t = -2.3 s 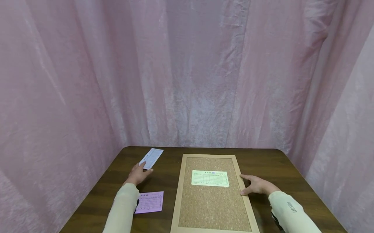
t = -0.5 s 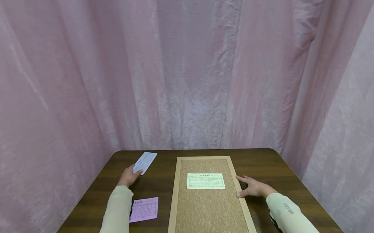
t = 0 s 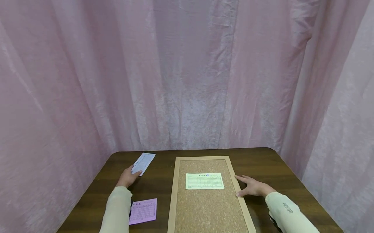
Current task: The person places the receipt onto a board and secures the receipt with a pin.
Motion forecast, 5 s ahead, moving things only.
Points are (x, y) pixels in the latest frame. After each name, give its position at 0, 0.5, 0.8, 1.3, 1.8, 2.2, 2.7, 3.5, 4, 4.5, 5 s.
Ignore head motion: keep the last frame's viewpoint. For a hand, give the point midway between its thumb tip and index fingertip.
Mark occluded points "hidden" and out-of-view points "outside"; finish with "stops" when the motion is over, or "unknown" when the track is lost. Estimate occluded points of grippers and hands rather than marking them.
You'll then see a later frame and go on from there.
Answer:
pale blue-white receipt: (143, 164) (144, 164) (144, 165) (142, 166) (142, 166) (143, 167) (145, 169) (153, 163) (153, 163) (153, 163) (154, 170)
left hand: (136, 168) (137, 171) (136, 171) (131, 172) (131, 175) (132, 176) (131, 177) (133, 173) (137, 170) (138, 171) (136, 173)

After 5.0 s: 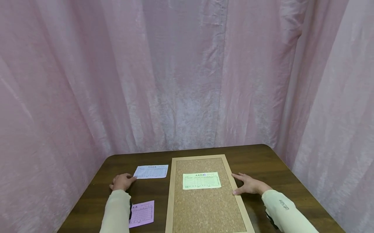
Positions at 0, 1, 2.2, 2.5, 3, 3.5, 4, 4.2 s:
pale blue-white receipt: (151, 172) (151, 172) (141, 169) (141, 168) (145, 159) (151, 155) (163, 153) (171, 154)
left hand: (132, 176) (135, 176) (127, 169) (128, 167) (136, 158) (144, 154) (157, 154) (164, 155)

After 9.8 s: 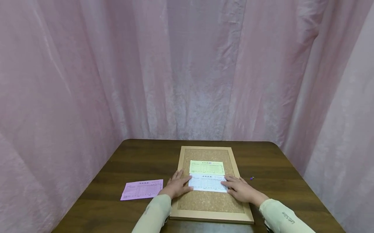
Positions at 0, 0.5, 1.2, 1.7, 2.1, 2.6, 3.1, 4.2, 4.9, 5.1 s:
right hand: (222, 186) (226, 180) (236, 172) (246, 168) (251, 169) (254, 172) (253, 174) (251, 176) stops

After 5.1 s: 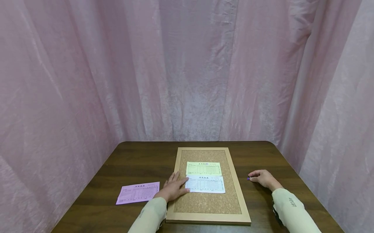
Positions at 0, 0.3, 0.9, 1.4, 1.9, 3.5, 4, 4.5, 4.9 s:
small dark push pin: (249, 177) (249, 177) (251, 177) (252, 176) (252, 175) (240, 169) (231, 168) (225, 169) (219, 170)
right hand: (247, 177) (248, 178) (249, 177) (250, 175) (251, 175) (238, 169) (230, 168) (223, 169) (217, 170)

